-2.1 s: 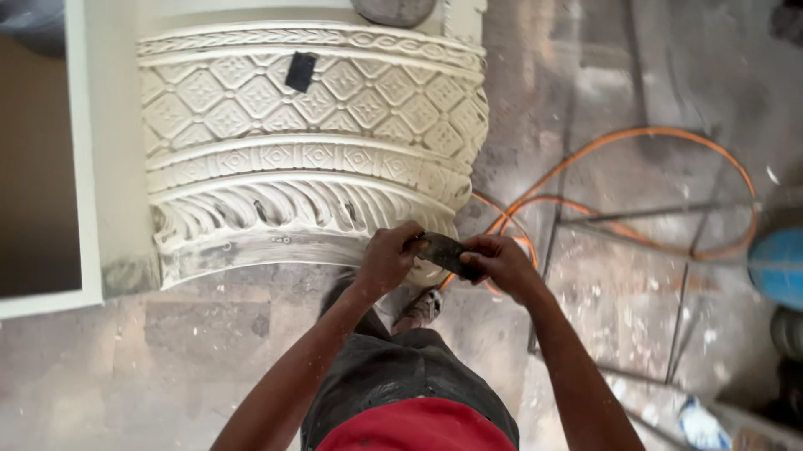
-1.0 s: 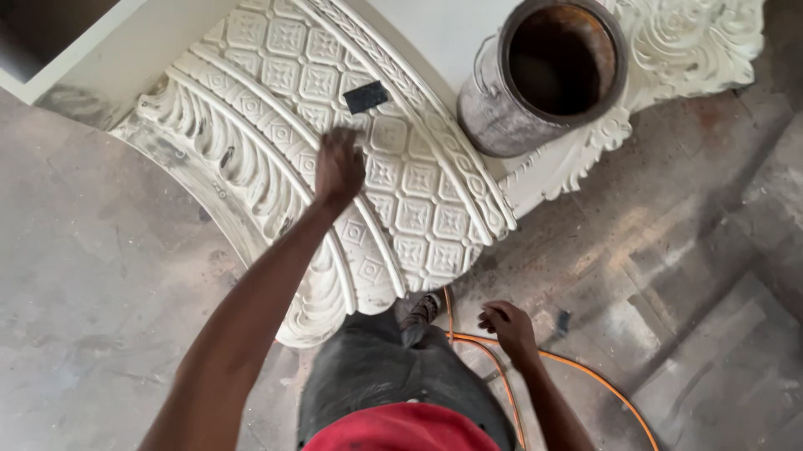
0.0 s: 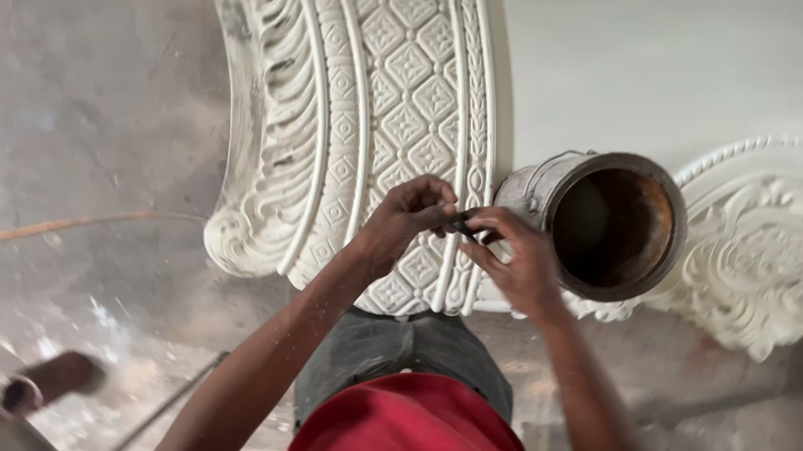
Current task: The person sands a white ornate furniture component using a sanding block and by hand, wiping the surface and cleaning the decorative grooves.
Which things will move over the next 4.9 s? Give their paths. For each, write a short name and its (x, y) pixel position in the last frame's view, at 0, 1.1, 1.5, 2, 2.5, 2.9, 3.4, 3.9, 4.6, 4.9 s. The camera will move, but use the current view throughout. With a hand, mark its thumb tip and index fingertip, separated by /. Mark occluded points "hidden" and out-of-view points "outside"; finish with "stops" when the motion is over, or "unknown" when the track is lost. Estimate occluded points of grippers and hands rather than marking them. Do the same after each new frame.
small black folded sandpaper: (459, 224) (393, 248) (397, 249) (398, 238) (410, 247) (403, 250) (388, 249) (387, 251) (394, 253) (409, 268)
left hand: (450, 209)/(450, 202) (389, 249)/(377, 241) (392, 255)/(382, 241) (385, 243)/(383, 239) (383, 243)/(381, 241) (377, 247)/(386, 248) (375, 250)/(365, 236) (368, 248)/(373, 236) (370, 245)/(379, 225) (386, 264)/(395, 234)
right hand: (459, 252)/(467, 225) (403, 256)/(395, 248) (406, 258)/(401, 253) (390, 265)/(399, 250) (440, 246)/(444, 242) (404, 257)/(416, 242) (405, 250)/(400, 252) (386, 264)/(394, 248) (388, 271)/(400, 244) (409, 272)/(415, 263)

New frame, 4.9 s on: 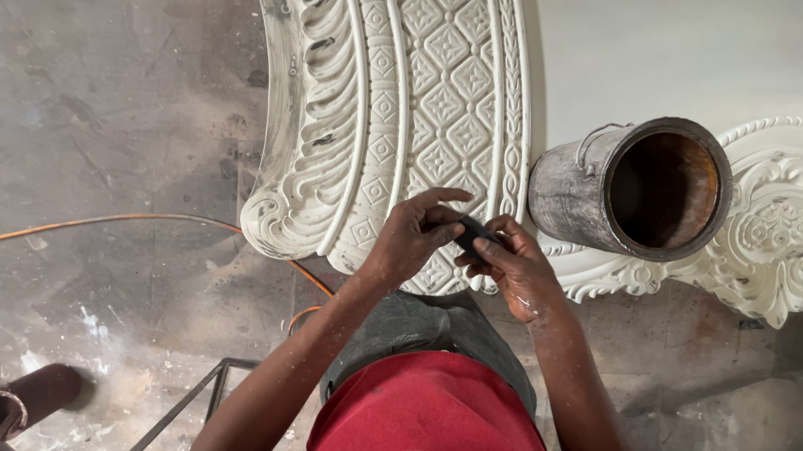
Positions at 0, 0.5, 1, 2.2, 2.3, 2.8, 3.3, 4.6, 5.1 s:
small black folded sandpaper: (476, 237) (484, 255) (597, 219) (440, 51) outside outside outside outside outside
left hand: (461, 229)/(467, 200) (473, 241)/(476, 235) (509, 233)/(518, 212) (364, 29)/(359, 12) (363, 26)/(355, 5) (363, 26)/(356, 11) (363, 33)/(357, 12) (361, 25)/(354, 5) (361, 26)/(354, 4)
right hand: (478, 240)/(479, 232) (496, 254)/(482, 251) (596, 230)/(589, 218) (452, 66)/(448, 57) (425, 2)/(426, 6) outside outside outside outside

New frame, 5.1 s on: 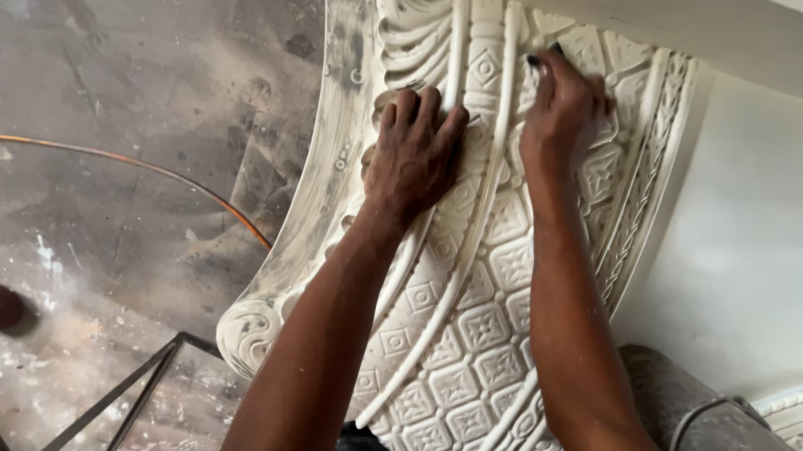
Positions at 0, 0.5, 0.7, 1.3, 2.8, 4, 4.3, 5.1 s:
small black folded sandpaper: (543, 56) (569, 116) (571, 135) (569, 113) (589, 184) (585, 204) (610, 226) (608, 32)
right hand: (547, 77)/(539, 65) (567, 142)/(566, 125) (565, 144)/(561, 130) (568, 135)/(563, 119) (587, 195)/(587, 183) (587, 224)/(584, 212) (615, 229)/(610, 216) (612, 57)/(608, 38)

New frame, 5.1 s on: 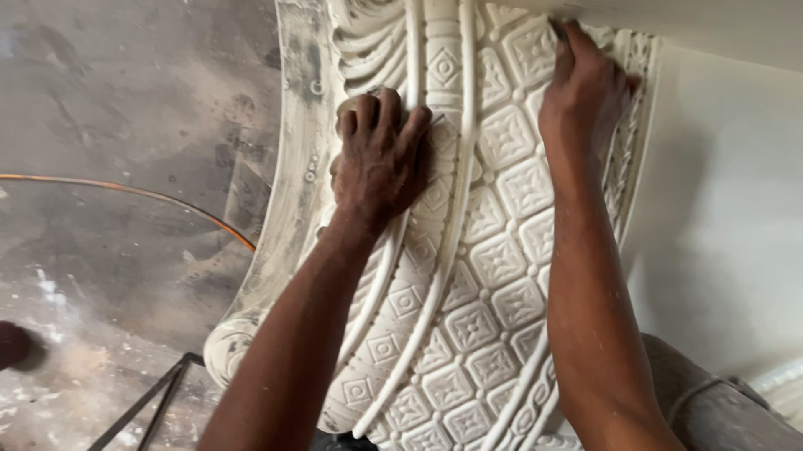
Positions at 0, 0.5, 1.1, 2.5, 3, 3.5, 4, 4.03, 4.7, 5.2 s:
small black folded sandpaper: (561, 28) (571, 64) (564, 75) (600, 135) (590, 131) (601, 126) (587, 121) (586, 123) (593, 130) (515, 151)
right hand: (568, 51)/(562, 33) (583, 74)/(576, 53) (581, 82)/(573, 66) (603, 148)/(596, 134) (601, 140)/(594, 126) (607, 130)/(612, 121) (605, 133)/(598, 127) (603, 137)/(595, 130) (614, 147)/(605, 136) (516, 162)/(520, 144)

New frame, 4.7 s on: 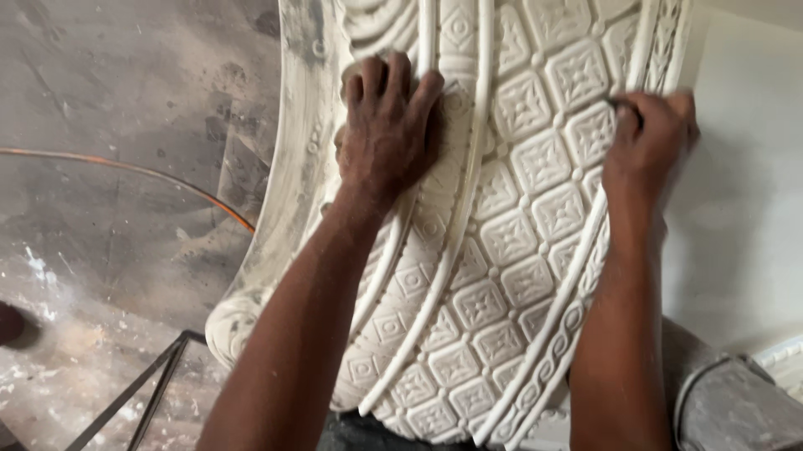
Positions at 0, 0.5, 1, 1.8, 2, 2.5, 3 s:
small black folded sandpaper: (615, 103) (533, 124) (498, 128) (499, 128) (496, 136) (500, 158) (515, 177)
right hand: (636, 120)/(628, 109) (533, 136)/(538, 117) (502, 136)/(508, 119) (499, 140)/(500, 129) (497, 141)/(497, 132) (503, 166)/(505, 157) (517, 182)/(517, 173)

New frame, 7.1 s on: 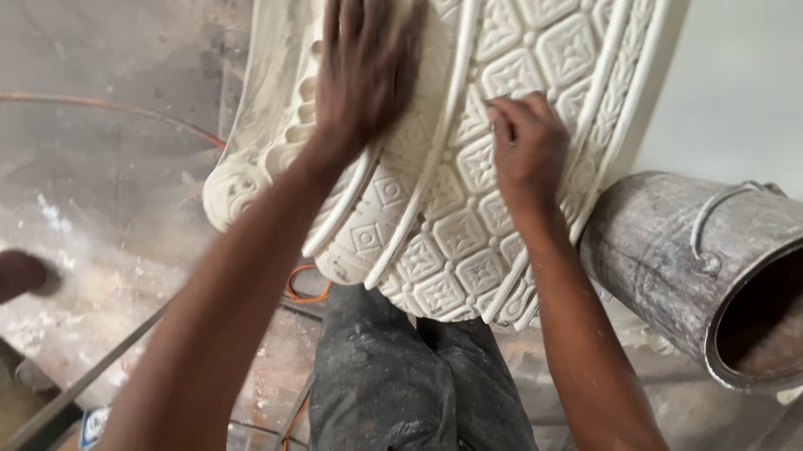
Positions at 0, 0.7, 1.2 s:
small black folded sandpaper: (493, 103) (478, 91) (509, 150)
left hand: (414, 40)/outside (390, 123)/(382, 75) (388, 124)/(381, 75)
right hand: (503, 109)/(503, 99) (490, 94)/(487, 84) (511, 151)/(511, 144)

